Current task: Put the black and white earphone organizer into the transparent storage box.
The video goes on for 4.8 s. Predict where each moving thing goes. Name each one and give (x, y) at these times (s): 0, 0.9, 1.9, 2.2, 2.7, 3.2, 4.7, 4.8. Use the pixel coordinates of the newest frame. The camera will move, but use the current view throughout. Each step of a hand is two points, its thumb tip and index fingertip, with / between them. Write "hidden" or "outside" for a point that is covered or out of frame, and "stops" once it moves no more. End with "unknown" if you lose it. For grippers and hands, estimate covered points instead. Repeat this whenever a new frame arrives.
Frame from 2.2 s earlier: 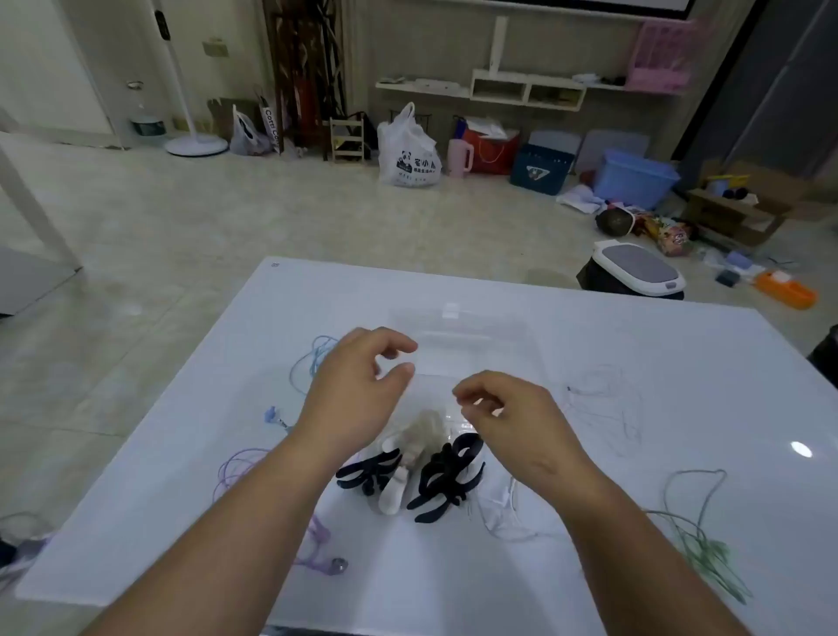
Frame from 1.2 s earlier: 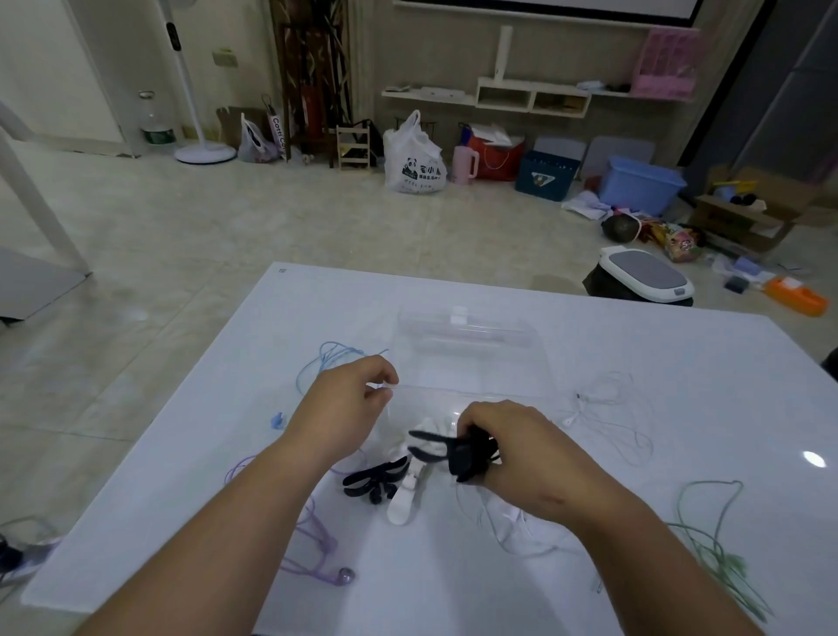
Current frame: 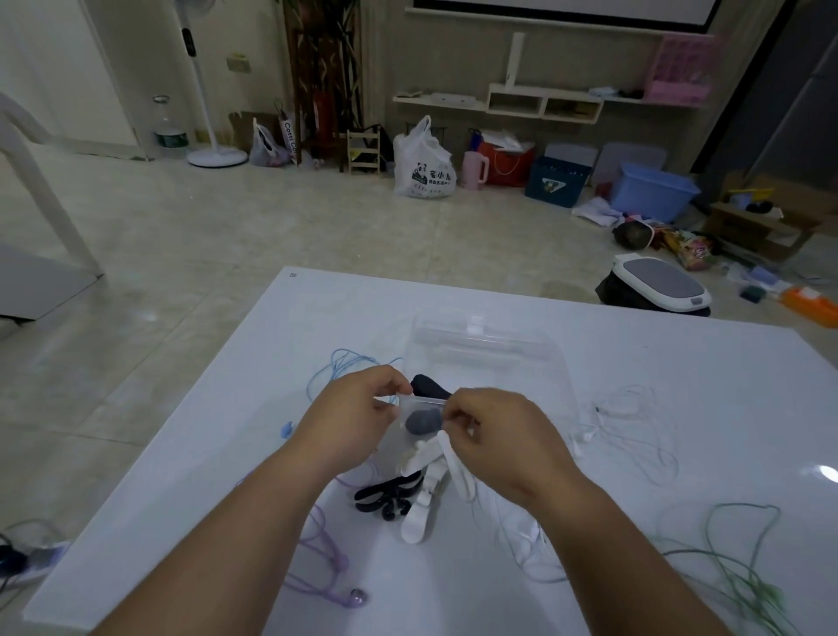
bunch of white cable organizers: (440, 458) (429, 467) (490, 351) (453, 392) stops
bunch of black and white cable organizers: (401, 500) (401, 500) (401, 500) (401, 500) (399, 513) (436, 459) (468, 387) (468, 387)
white earphone cable: (526, 538) (526, 538) (526, 538) (526, 538) (526, 538) (526, 538) (526, 538) (595, 584)
left hand: (390, 401)/(413, 391) (392, 406)/(412, 391) (392, 404)/(411, 390) (387, 401)/(410, 390) (387, 400)/(410, 390) (385, 401)/(411, 393) (458, 431)/(460, 438) (465, 435)/(464, 444)
right hand: (452, 411)/(437, 413) (470, 457)/(439, 447) (511, 354)/(507, 350) (475, 396)/(461, 397) (429, 532)/(389, 510) (459, 470)/(443, 461) (540, 508)/(527, 489) (540, 570)/(532, 513)

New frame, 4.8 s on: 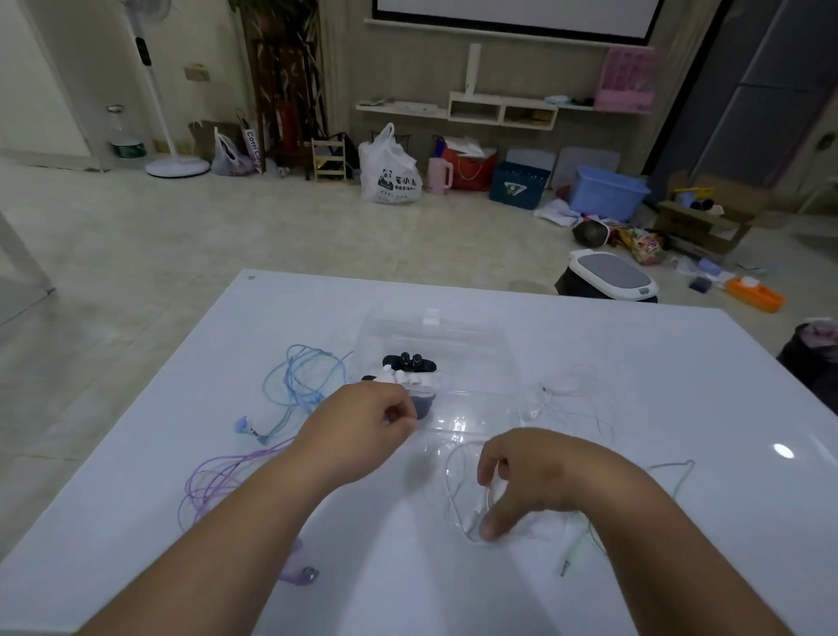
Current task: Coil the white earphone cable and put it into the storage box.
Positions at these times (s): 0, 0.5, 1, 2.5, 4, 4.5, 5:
white earphone cable: (477, 498) (487, 486) (464, 476) (412, 386) (409, 386) (394, 392) (379, 368)
left hand: (412, 415)/(411, 423) (440, 454)/(457, 444) (406, 363)/(410, 376) (282, 319)/(302, 320) (363, 382)/(383, 354) (398, 371)/(407, 363) (322, 328)/(331, 338)
right hand: (481, 532)/(477, 484) (458, 434)/(470, 451) (482, 365)/(492, 389) (483, 349)/(489, 363) (458, 340)/(452, 358) (411, 382)/(418, 404) (448, 361)/(447, 388)

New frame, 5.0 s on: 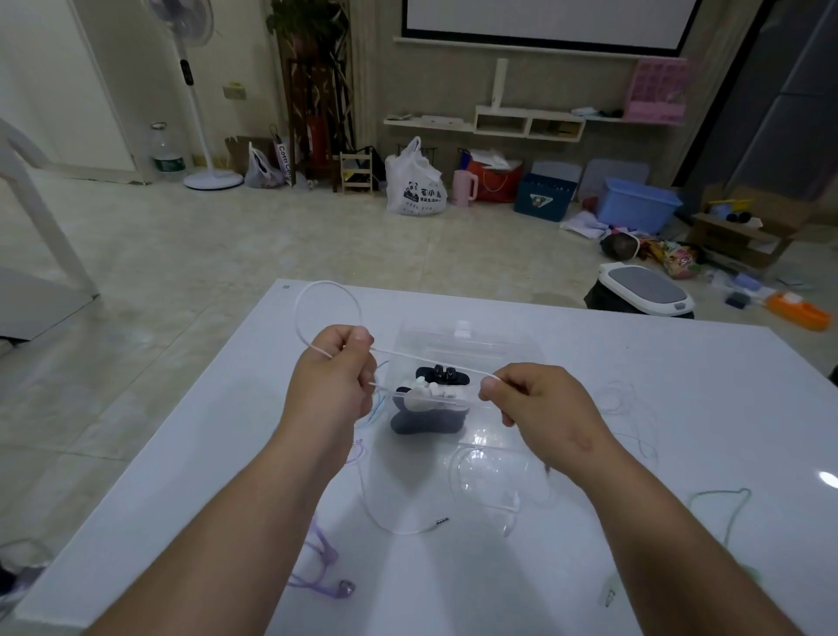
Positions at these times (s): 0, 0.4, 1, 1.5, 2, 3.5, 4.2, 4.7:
white earphone cable: (432, 380) (461, 408) (465, 408) (457, 415) (495, 417) (456, 353) (445, 419) (451, 419)
left hand: (363, 338)/(372, 348) (396, 371)/(402, 372) (394, 378)/(403, 366) (396, 378)/(402, 368) (377, 364)/(372, 383) (360, 347)/(361, 366) (442, 388)/(444, 409) (434, 374)/(427, 389)
right hand: (487, 374)/(486, 402) (502, 383)/(501, 399) (472, 388)/(461, 412) (446, 426)/(445, 418) (474, 378)/(462, 404) (504, 360)/(492, 377) (471, 384)/(463, 395) (483, 383)/(467, 398)

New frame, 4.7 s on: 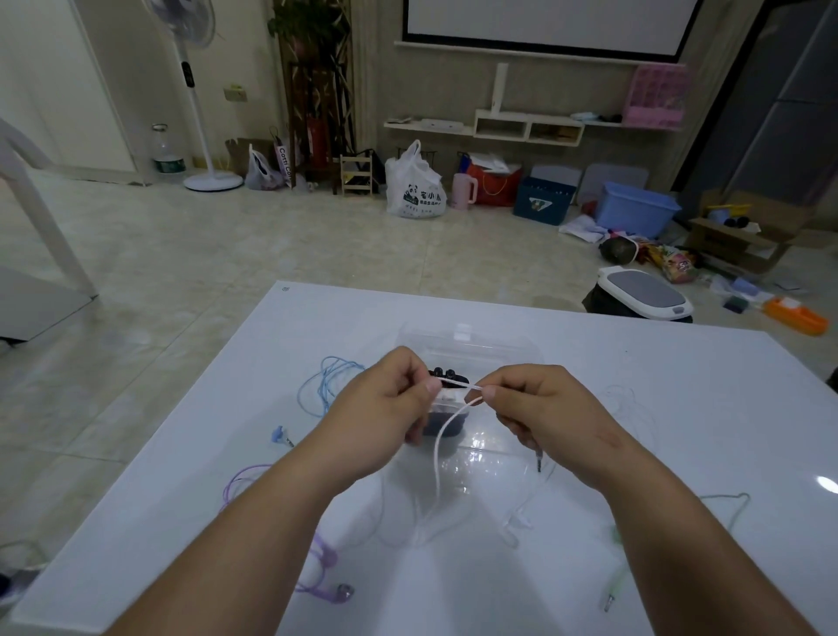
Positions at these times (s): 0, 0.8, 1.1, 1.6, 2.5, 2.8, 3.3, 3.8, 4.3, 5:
white earphone cable: (450, 422) (460, 441) (456, 417) (439, 390) (422, 397) (412, 429) (459, 442) (453, 442) (448, 413) (440, 398)
left hand: (434, 377)/(427, 393) (453, 373)/(451, 416) (455, 374)/(453, 424) (403, 347)/(395, 381) (341, 326)/(347, 356) (374, 380)/(373, 398) (454, 397)/(468, 403) (407, 367)/(417, 391) (462, 443)/(443, 454) (400, 412)/(393, 428)
right hand: (482, 386)/(467, 401) (494, 385)/(477, 402) (496, 377)/(480, 395) (500, 385)/(489, 406) (505, 384)/(491, 400) (525, 370)/(509, 388) (476, 377)/(472, 404) (492, 381)/(481, 407) (502, 359)/(478, 353) (538, 351)/(518, 333)

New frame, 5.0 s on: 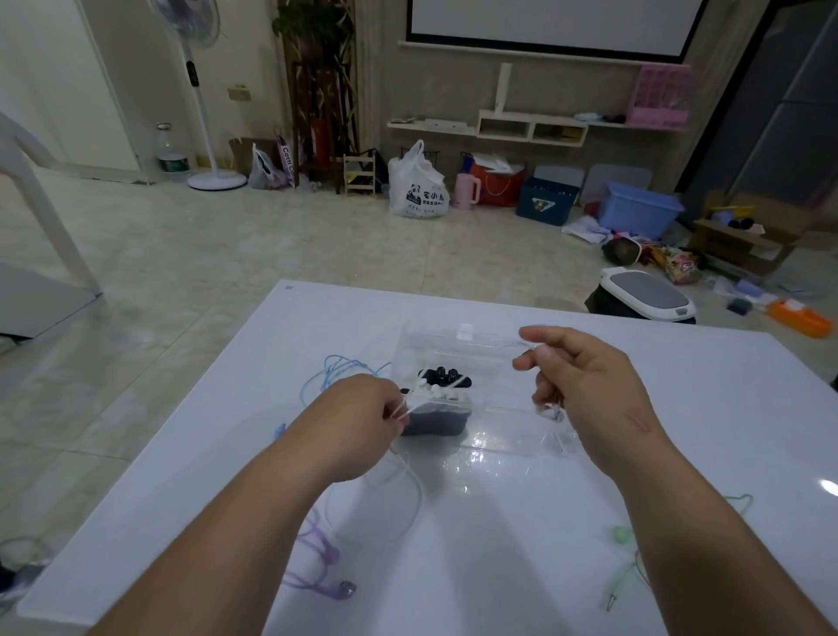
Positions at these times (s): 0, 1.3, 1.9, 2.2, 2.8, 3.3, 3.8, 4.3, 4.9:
white earphone cable: (443, 397) (436, 395) (435, 395) (430, 390) (425, 399) (419, 384) (416, 383) (399, 367) (411, 406)
left hand: (403, 410)/(395, 426) (379, 332)/(380, 347) (362, 327)/(370, 349) (356, 351)/(363, 346) (344, 352)/(335, 367) (343, 318)/(349, 334) (331, 312)/(337, 329) (293, 282)/(335, 270) (342, 308)/(366, 334)
right hand: (541, 350)/(521, 332) (463, 422)/(473, 439) (480, 426)/(489, 446) (489, 436)/(497, 455) (492, 439)/(498, 459) (482, 426)/(494, 453) (488, 426)/(495, 454) (450, 426)/(459, 452) (474, 402)/(462, 432)

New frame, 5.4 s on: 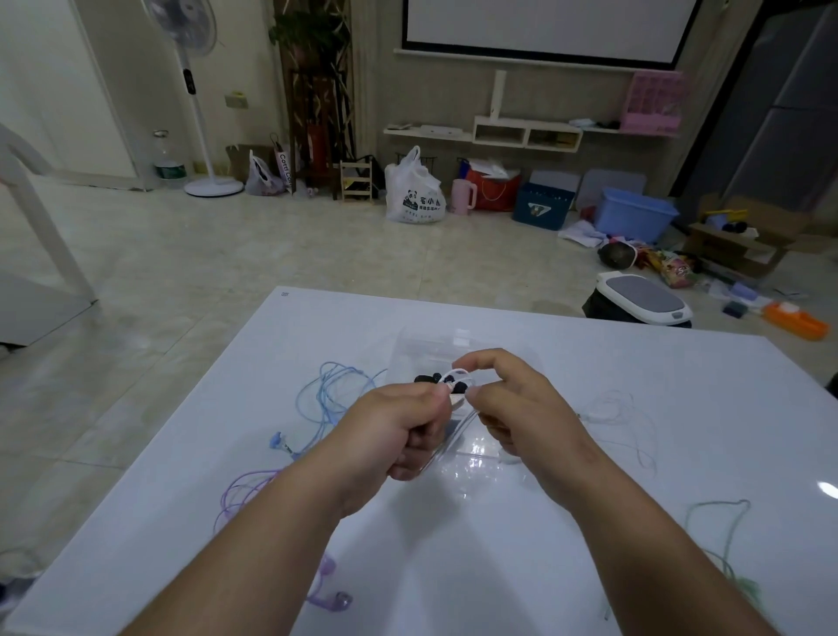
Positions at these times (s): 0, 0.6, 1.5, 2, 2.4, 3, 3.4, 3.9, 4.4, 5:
white earphone cable: (454, 400) (459, 390) (483, 419) (434, 418) (438, 419) (437, 403) (436, 406) (425, 404) (426, 407) (447, 382)
left hand: (445, 394)/(420, 426) (445, 398)/(461, 393) (454, 430)/(460, 426) (399, 383)/(414, 377) (400, 387)/(414, 387) (395, 379)/(410, 376) (393, 378)/(408, 375) (385, 372)/(399, 372) (387, 375)/(400, 376) (428, 352)/(477, 377)
right hand: (469, 391)/(453, 375) (490, 375)/(492, 383) (527, 372)/(535, 365) (450, 417)/(480, 455) (462, 441)/(463, 469) (464, 410)/(464, 449) (456, 397)/(458, 442) (455, 411)/(433, 439) (454, 424)/(451, 458) (460, 394)/(458, 428)

